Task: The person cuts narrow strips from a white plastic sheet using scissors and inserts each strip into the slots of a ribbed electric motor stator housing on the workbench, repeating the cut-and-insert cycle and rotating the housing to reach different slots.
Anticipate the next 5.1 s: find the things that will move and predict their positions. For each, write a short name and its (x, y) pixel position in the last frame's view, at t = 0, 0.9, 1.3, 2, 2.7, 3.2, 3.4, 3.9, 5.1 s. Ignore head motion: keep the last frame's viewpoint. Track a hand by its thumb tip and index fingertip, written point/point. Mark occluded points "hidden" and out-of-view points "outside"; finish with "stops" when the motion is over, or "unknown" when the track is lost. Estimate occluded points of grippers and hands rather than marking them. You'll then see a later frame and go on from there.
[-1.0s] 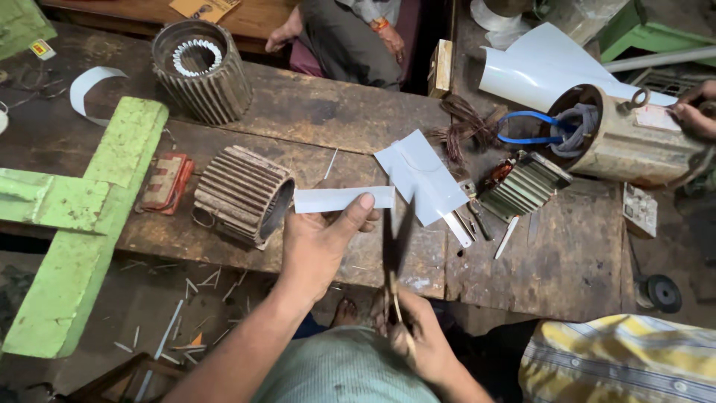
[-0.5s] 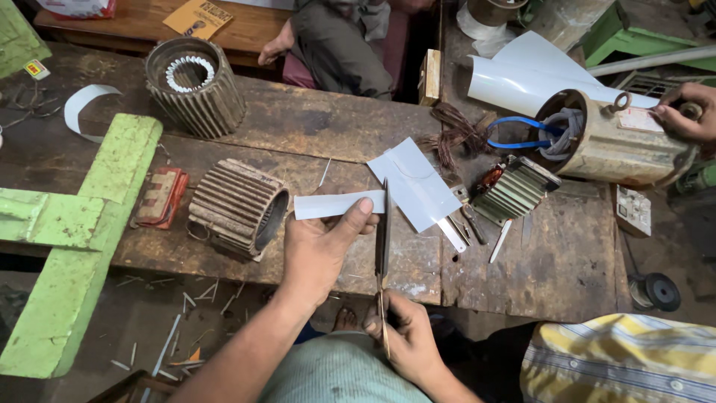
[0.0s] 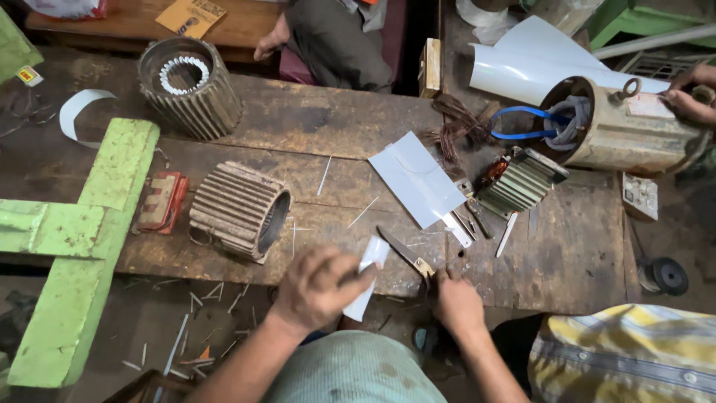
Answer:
brass-handled scissors: (423, 266) (410, 266) (410, 266) (410, 266) (421, 269) (402, 273) (391, 263) (399, 253) (386, 252)
white plastic strip: (367, 278) (358, 285) (360, 289) (376, 295) (329, 253) (334, 254) (334, 251) (332, 252) (289, 231)
left hand: (365, 270)/(375, 263) (348, 284)/(352, 276) (354, 289)/(356, 283) (363, 292)/(365, 283) (350, 263)/(350, 258) (350, 283)/(352, 261) (352, 282)/(355, 256) (353, 270)/(362, 256) (240, 309)/(241, 304)
right hand: (433, 289)/(439, 273) (365, 301)/(370, 287) (370, 306)/(376, 295) (384, 304)/(387, 293) (448, 306)/(431, 283) (396, 277)/(402, 254) (368, 259)/(373, 243) (382, 242)/(392, 222) (283, 233)/(288, 223)

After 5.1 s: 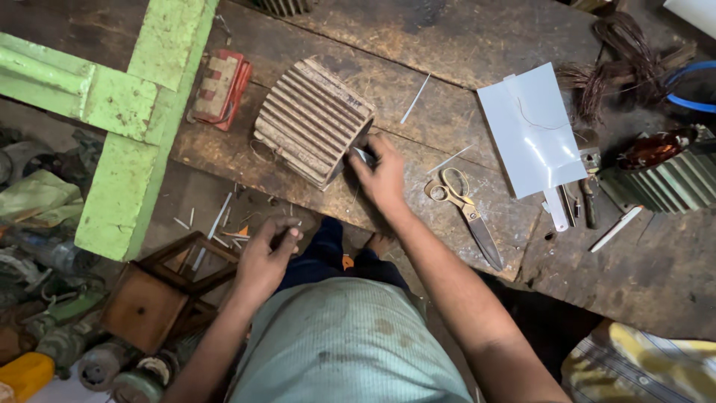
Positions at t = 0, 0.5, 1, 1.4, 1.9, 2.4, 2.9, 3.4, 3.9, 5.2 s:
white plastic strip: (359, 156) (356, 153) (352, 150) hidden hidden hidden hidden hidden (334, 158) (334, 157)
ribbed beige stator housing: (313, 122) (313, 122) (313, 122) (333, 143) (366, 152) (375, 157) (363, 157) (314, 147) (300, 140) (300, 139)
left hand: (295, 230)/(295, 222) (294, 217)/(294, 209) (289, 162)/(256, 121) (333, 201)/(289, 172) (299, 165)/(293, 152) (330, 161)/(329, 157) (312, 174)/(310, 153) (278, 117)/(283, 101) (254, 106)/(248, 98) (254, 104)/(246, 98)
right hand: (352, 156)/(360, 145) (353, 166)/(360, 152) (353, 163)/(362, 153) (391, 152)/(384, 144) (418, 167)/(414, 158) (420, 167)/(418, 158) (422, 165)/(417, 157) (356, 197)/(364, 173) (342, 190)/(340, 163) (345, 191)/(344, 161)

